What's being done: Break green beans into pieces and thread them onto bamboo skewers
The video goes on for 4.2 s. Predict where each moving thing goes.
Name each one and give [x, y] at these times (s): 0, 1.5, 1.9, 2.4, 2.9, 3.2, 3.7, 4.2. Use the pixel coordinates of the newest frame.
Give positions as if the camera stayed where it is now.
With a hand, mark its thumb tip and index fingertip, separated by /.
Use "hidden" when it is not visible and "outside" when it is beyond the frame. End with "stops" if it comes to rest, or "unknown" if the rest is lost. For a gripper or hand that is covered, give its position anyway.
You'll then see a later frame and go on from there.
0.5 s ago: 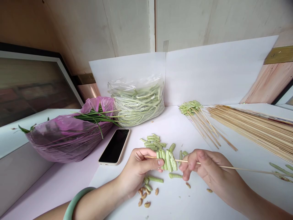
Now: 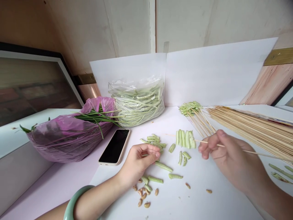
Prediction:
bamboo skewer with green bean pieces: [221, 145] [207, 159] [208, 159] [209, 159] [208, 159] [208, 159] [208, 160] [208, 164]
short green bean piece: hidden [154, 150] [154, 149] [154, 148] [154, 147] [154, 147] [155, 150] [160, 158]
slim green bean piece: [177, 137] [167, 153] [167, 152] [167, 151] [167, 151] [167, 151] [166, 153] [163, 159]
left hand: [163, 153]/[163, 152] [158, 146]/[157, 146] [159, 147]/[157, 146] [159, 148]/[157, 145] [158, 147]/[155, 145] [159, 147]/[156, 145] [160, 151]/[156, 148] [165, 160]/[161, 154]
right hand: [217, 131]/[212, 151] [203, 145]/[199, 169] [204, 146]/[199, 168] [204, 146]/[199, 168] [206, 146]/[200, 169] [205, 146]/[199, 167] [203, 147]/[197, 168] [196, 150]/[193, 172]

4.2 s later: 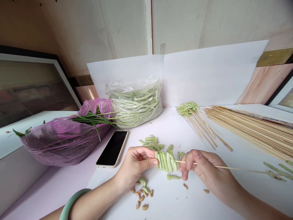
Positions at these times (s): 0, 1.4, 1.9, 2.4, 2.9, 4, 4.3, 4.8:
short green bean piece: [157, 159] [153, 160] [153, 159] [153, 159] [154, 157] [152, 160] [153, 160] [150, 158]
slim green bean piece: [160, 161] [157, 161] [156, 161] [156, 161] [156, 160] [156, 162] [157, 163] [153, 161]
left hand: [162, 161]/[159, 156] [162, 160]/[155, 161] [162, 161]/[157, 161] [162, 161]/[157, 160] [162, 159]/[155, 161] [162, 162]/[155, 163] [164, 165]/[157, 161] [160, 155]/[154, 158]
right hand: [192, 150]/[189, 173] [189, 149]/[185, 169] [189, 150]/[186, 170] [191, 150]/[187, 171] [192, 147]/[190, 169] [196, 146]/[201, 171] [196, 147]/[200, 173] [197, 144]/[201, 170]

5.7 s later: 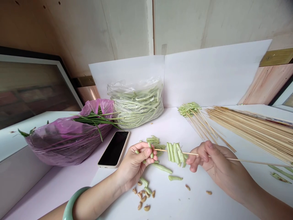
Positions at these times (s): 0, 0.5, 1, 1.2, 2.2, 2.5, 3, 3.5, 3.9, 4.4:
bamboo skewer with green bean pieces: [209, 156] [208, 160] [208, 168] [210, 164] [207, 168] [208, 169] [208, 170] [209, 171] [209, 166] [210, 159]
short green bean piece: [138, 153] [139, 153] [143, 158] [142, 157] [148, 163] [147, 164] [148, 166] [148, 165] [149, 160] [153, 150]
slim green bean piece: [151, 150] [152, 153] [158, 163] [160, 156] [160, 162] [159, 164] [158, 166] [157, 167] [159, 161] [163, 152]
left hand: [155, 148]/[154, 149] [158, 152]/[155, 153] [166, 164]/[158, 164] [159, 148]/[160, 158] [150, 158]/[159, 148] [149, 159]/[162, 147] [151, 158]/[164, 149] [148, 141]/[163, 147] [146, 139]/[157, 143] [155, 147]/[154, 149]
right hand: [206, 140]/[208, 165] [205, 146]/[208, 172] [197, 155]/[202, 179] [200, 149]/[202, 171] [196, 153]/[204, 178] [194, 154]/[202, 178] [193, 157]/[202, 181] [193, 157]/[200, 183] [198, 151]/[202, 175] [201, 144]/[202, 166]

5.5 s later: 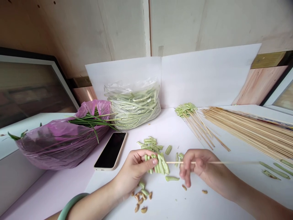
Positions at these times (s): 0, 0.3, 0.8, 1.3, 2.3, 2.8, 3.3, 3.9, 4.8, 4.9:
bamboo skewer with green bean pieces: [201, 163] [178, 146] [195, 116] [214, 113] [221, 124] [220, 125] [211, 121] [208, 125] hidden hidden
bare bamboo skewer: hidden hidden hidden hidden hidden hidden hidden hidden [231, 125] [230, 113]
short green bean piece: [147, 162] [141, 153] [159, 100] hidden hidden hidden hidden hidden hidden hidden
left hand: [161, 158]/[160, 159] [153, 148]/[152, 151] [141, 139]/[145, 140] [144, 142]/[148, 144] [146, 144]/[151, 146] [146, 145]/[152, 148] [146, 145]/[151, 148] [149, 147]/[152, 152] [143, 153]/[149, 148] [145, 156]/[153, 151]
right hand: [196, 157]/[189, 172] [201, 128]/[201, 130] [207, 122]/[205, 128] [211, 125]/[212, 124] [214, 128]/[215, 127] [218, 130]/[220, 128] [212, 126]/[213, 123] unknown

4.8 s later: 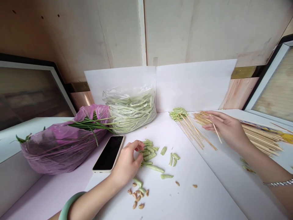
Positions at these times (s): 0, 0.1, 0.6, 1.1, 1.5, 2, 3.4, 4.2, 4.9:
bare bamboo skewer: [214, 126] [212, 116] [211, 132] [202, 154] [201, 154] [201, 154] [199, 157] [200, 162] [201, 154]
long green bean piece: [155, 168] [155, 168] [155, 169] [148, 151] [147, 150] [146, 150] [147, 150] [149, 153] [148, 152]
left hand: [141, 153]/[146, 148] [142, 156]/[150, 151] [154, 168]/[162, 171] [151, 150]/[151, 149] [149, 149]/[151, 145] [150, 149]/[152, 146] [151, 150]/[152, 148] [153, 153]/[155, 154] [153, 153]/[152, 152]
right hand: [210, 116]/[206, 112] [207, 115]/[203, 109] [212, 118]/[196, 129] [190, 142]/[177, 150] [192, 142]/[178, 154] [191, 143]/[178, 154] [190, 144]/[177, 157] [189, 150]/[175, 163] [190, 140]/[179, 154]

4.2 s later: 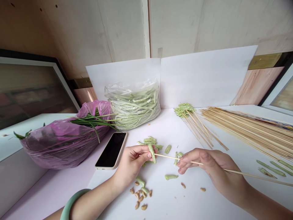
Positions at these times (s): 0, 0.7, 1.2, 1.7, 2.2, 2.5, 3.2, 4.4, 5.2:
bare bamboo skewer: [214, 168] [216, 158] [213, 158] [213, 158] [213, 159] [213, 160] [213, 160] [214, 166] [215, 169]
left hand: [157, 153]/[159, 154] [157, 154]/[156, 151] [155, 153]/[156, 149] [155, 153]/[155, 150] [155, 152]/[155, 149] [155, 153]/[155, 149] [156, 153]/[155, 149] [159, 159]/[156, 159] [161, 162]/[158, 163]
right hand: [200, 152]/[183, 166] [202, 141]/[187, 156] [202, 143]/[188, 156] [201, 144]/[187, 156] [201, 144]/[185, 158] [201, 146]/[186, 159] [201, 146]/[185, 160] [198, 152]/[182, 165] [197, 155]/[181, 170]

